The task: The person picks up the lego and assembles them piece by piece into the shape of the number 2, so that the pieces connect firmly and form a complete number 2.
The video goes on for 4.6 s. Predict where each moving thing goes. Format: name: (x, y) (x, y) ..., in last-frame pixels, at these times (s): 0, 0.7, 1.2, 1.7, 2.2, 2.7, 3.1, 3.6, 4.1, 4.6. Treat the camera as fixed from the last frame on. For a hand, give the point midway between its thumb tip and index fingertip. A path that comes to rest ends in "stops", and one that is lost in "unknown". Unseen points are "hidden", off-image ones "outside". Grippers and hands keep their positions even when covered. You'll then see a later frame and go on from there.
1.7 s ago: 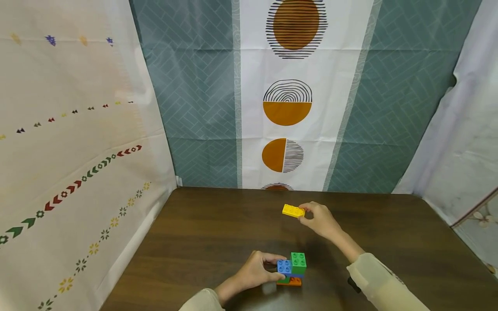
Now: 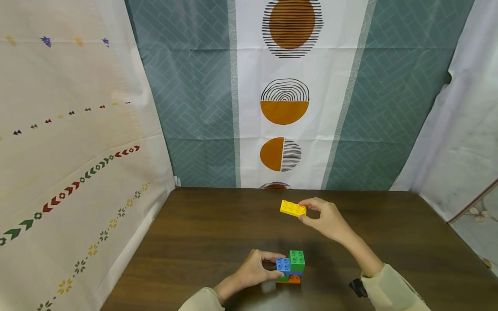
flat yellow lego brick: (293, 208) (293, 218) (294, 228) (292, 239) (292, 250) (292, 254) stops
right hand: (298, 212) (298, 222) (299, 231) (297, 242) (296, 253) (296, 257) stops

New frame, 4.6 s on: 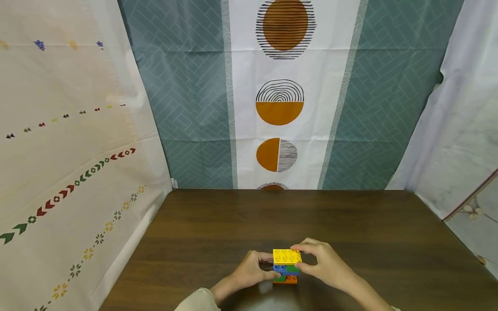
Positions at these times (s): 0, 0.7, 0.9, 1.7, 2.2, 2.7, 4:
flat yellow lego brick: (287, 257) (286, 256) (286, 255) (287, 254) (286, 255) (287, 255) (281, 214)
green, blue and orange lego assembly: (286, 273) (286, 272) (286, 272) (286, 272) (286, 272) (286, 272) (281, 242)
left hand: (281, 270) (280, 270) (280, 270) (281, 269) (280, 269) (281, 269) (276, 246)
right hand: (290, 259) (290, 258) (290, 258) (291, 258) (290, 258) (290, 259) (287, 214)

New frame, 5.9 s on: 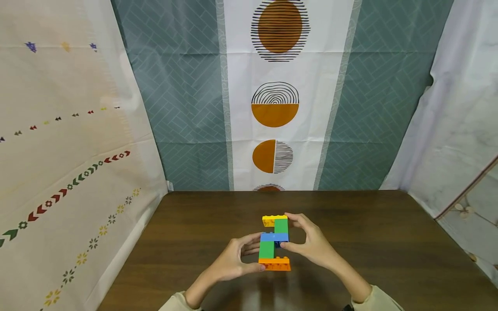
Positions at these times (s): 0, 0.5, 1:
flat yellow lego brick: (274, 219) (276, 224) (277, 241)
green, blue and orange lego assembly: (274, 240) (278, 245) (280, 261)
left hand: (264, 249) (269, 255) (269, 273)
right hand: (279, 230) (281, 235) (283, 252)

